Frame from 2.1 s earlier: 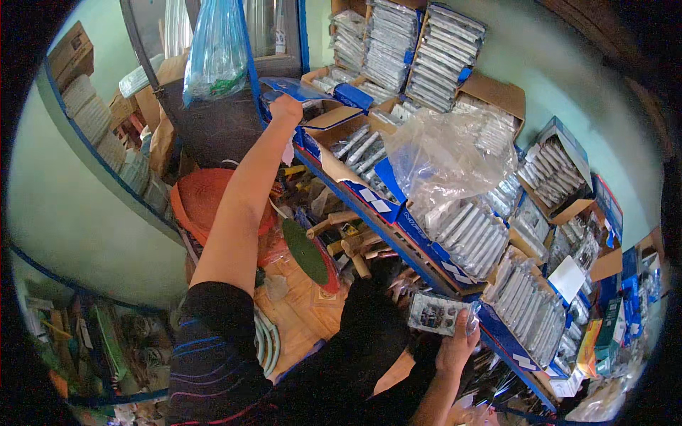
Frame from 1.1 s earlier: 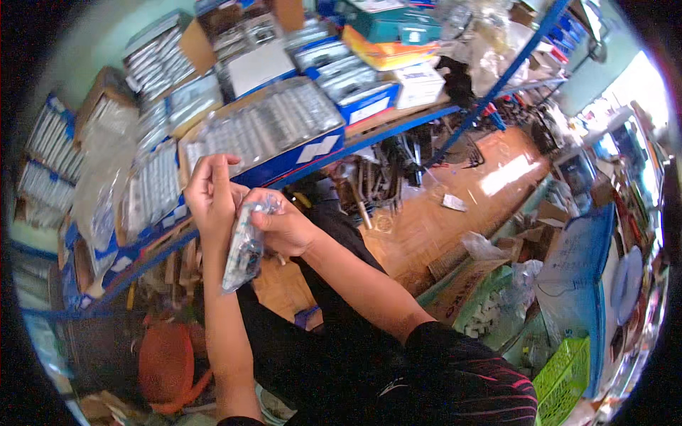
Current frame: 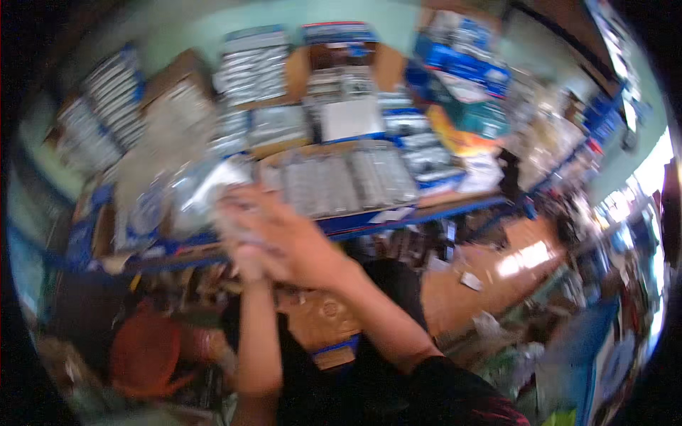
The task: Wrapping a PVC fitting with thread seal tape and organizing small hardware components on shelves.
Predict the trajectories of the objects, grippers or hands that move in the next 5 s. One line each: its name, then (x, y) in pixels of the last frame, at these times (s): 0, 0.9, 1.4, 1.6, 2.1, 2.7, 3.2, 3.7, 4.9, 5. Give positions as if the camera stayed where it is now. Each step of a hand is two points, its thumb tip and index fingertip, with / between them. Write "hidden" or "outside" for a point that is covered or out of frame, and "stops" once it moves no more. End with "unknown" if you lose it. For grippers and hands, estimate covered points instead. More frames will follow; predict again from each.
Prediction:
clear plastic packet of metal hinges: (213, 192) (275, 194) (267, 211) (272, 204) (286, 187) (273, 187) (293, 204) (294, 183) (377, 177) (376, 170)
small grey cloth: (232, 224) (295, 220) (273, 222) (275, 222) (303, 212) (293, 211) (301, 197) (300, 201) (415, 227) (382, 218)
left hand: (235, 218)/(238, 194) (283, 216)/(269, 189) (296, 212)/(277, 191) (295, 210)/(283, 188) (304, 201)/(301, 182) (265, 191)/(275, 179) (276, 197)/(292, 188) (329, 244)/(319, 200) (388, 258)/(385, 213) (359, 234)/(350, 191)
right hand: (251, 248)/(233, 202) (285, 223)/(271, 185) (297, 265)/(278, 213) (284, 276)/(273, 209) (291, 268)/(291, 201) (282, 262)/(290, 199) (328, 201)/(328, 165) (303, 234)/(324, 162) (412, 179)/(356, 172) (362, 201)/(342, 182)

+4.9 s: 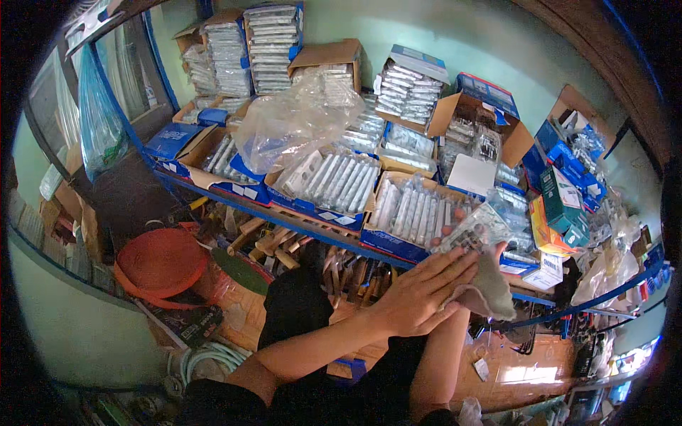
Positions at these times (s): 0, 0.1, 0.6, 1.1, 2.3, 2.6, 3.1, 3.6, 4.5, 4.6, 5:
clear plastic packet of metal hinges: (474, 234) (475, 228) (431, 218) (491, 240) (270, 304) (254, 271) (161, 200) (158, 192) (199, 129) (197, 131) (199, 135)
small grey cloth: (487, 288) (467, 269) (434, 238) (488, 280) (237, 326) (224, 309) (124, 187) (123, 173) hidden hidden hidden
blue cardboard box with flip lid: (176, 145) (176, 145) (176, 145) (176, 145) (176, 145) (176, 145) (176, 145) (178, 146) (191, 146) stops
left hand: (454, 303)/(470, 265) (442, 273)/(453, 235) (411, 256)/(410, 224) (444, 310)/(460, 283) (253, 286)/(269, 273) (254, 272)/(252, 260) (169, 200)/(169, 174) (163, 193)/(163, 178) (193, 145)/(189, 134) (192, 149)/(188, 140) (198, 144)/(189, 138)
right hand: (499, 249)/(461, 222) (453, 248)/(444, 225) (424, 248)/(417, 229) (503, 243)/(485, 219) (300, 282)/(286, 274) (289, 274)/(283, 255) (283, 280)/(280, 252) (299, 263)/(299, 237) (304, 258)/(305, 235) (303, 260)/(304, 237) (299, 264)/(301, 247)

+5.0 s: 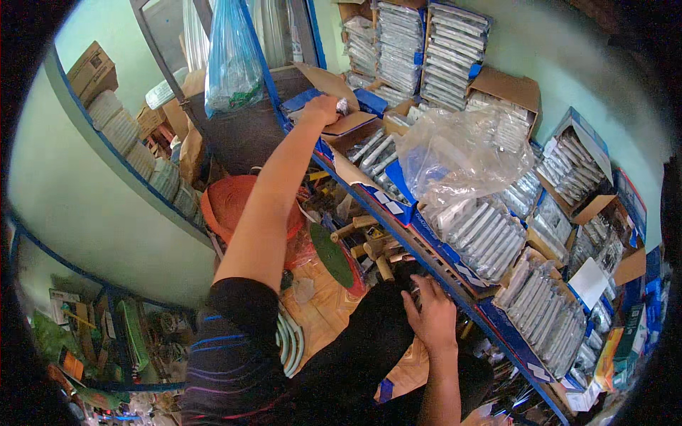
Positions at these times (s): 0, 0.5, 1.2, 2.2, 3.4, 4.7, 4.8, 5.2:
small grey cloth: hidden (314, 157) (315, 145) (287, 101) (307, 133) (306, 79) (301, 85) (285, 112)
left hand: (338, 116)/(329, 106) (346, 124)/(335, 113) (338, 112)/(333, 104) (328, 102)/(330, 69) (315, 101)/(317, 92) (341, 96)/(323, 66) (335, 95)/(318, 79) (334, 97)/(322, 96)
right hand: (407, 294)/(417, 277) (427, 304)/(437, 289) (428, 307)/(438, 291) (429, 313)/(440, 294) (425, 319)/(437, 295) (423, 325)/(444, 295) stops

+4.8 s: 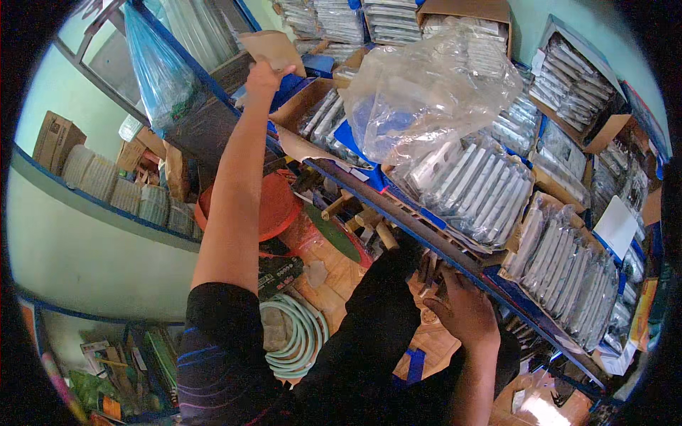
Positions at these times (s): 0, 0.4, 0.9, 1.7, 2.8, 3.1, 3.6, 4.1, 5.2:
small grey cloth: (251, 70) (243, 101) (240, 106) (283, 109) (275, 121) (285, 124) (283, 123) (280, 126) (273, 129)
left hand: (289, 69)/(268, 58) (289, 71)/(277, 73) (293, 73)/(288, 74) (278, 95)/(273, 88) (277, 101)/(271, 89) (285, 101)/(281, 100) (286, 105)/(283, 110) (279, 107)/(277, 105) (284, 105)/(281, 80)
right hand: (429, 303)/(448, 264) (431, 306)/(449, 262) (428, 301)/(444, 265) (433, 298)/(447, 268) (433, 290)/(441, 266) (433, 292)/(442, 267) (431, 290)/(438, 273) (428, 284)/(429, 268) (425, 288)/(434, 266)

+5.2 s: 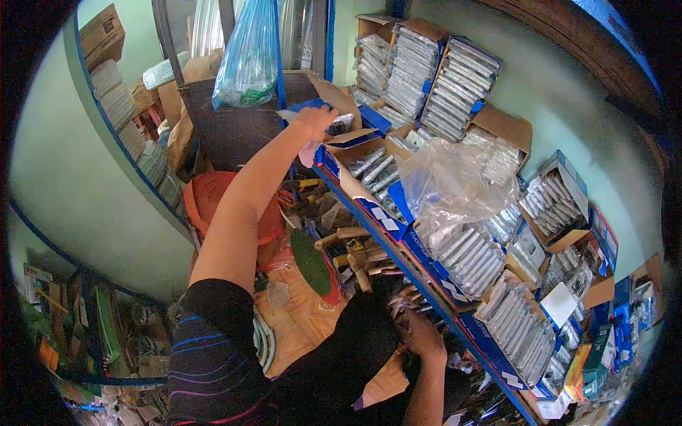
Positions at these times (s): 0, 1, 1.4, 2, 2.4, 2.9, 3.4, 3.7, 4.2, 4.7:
clear plastic packet of metal hinges: (341, 124) (335, 119) (335, 115) (334, 116) (330, 119) (338, 118) (341, 119) (336, 121) (328, 116) (341, 122)
blue cardboard box with flip lid: (332, 129) (323, 123) (324, 123) (325, 120) (324, 125) (327, 125) (328, 125) (326, 125) (319, 122) (331, 126)
left hand: (327, 137)/(333, 115) (324, 130)/(322, 131) (318, 128)/(318, 123) (319, 128)/(318, 116) (320, 128)/(313, 121) (320, 123)/(322, 121) (323, 124)/(326, 120) (317, 127)/(322, 122) (316, 128)/(313, 120) (324, 133)/(322, 125)
right hand: (398, 326)/(407, 311) (404, 331)/(418, 313) (408, 332)/(422, 316) (406, 332)/(419, 312) (398, 324)/(410, 312) (400, 329)/(411, 317) (400, 329)/(413, 313) (405, 333)/(420, 312) (406, 331)/(421, 314) (400, 329)/(412, 313)

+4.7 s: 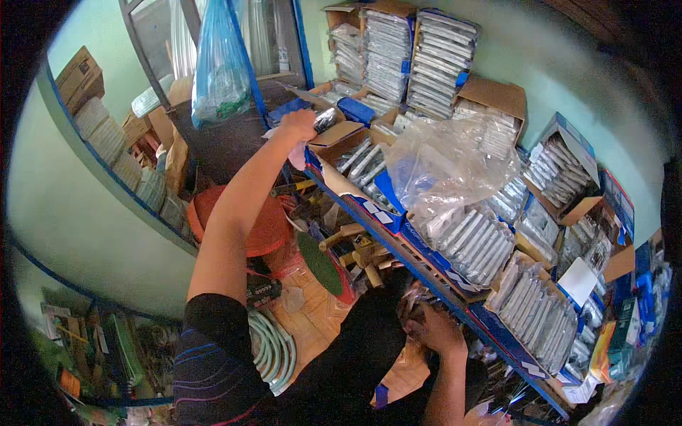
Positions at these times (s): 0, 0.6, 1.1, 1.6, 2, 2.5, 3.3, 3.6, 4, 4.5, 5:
small grey cloth: (297, 155) (293, 154) (294, 158) (293, 156) (291, 153) (290, 153) (292, 154) (291, 152) (291, 152) (294, 155) (286, 175)
left hand: (308, 133)/(306, 125) (308, 136)/(316, 119) (321, 134)/(317, 134) (311, 137)/(322, 126) (301, 138)/(309, 132) (305, 134)/(310, 127) (313, 124)/(306, 119) (316, 129)/(312, 120) (308, 130)/(314, 121) (312, 128)/(314, 122) (301, 135)/(297, 131)

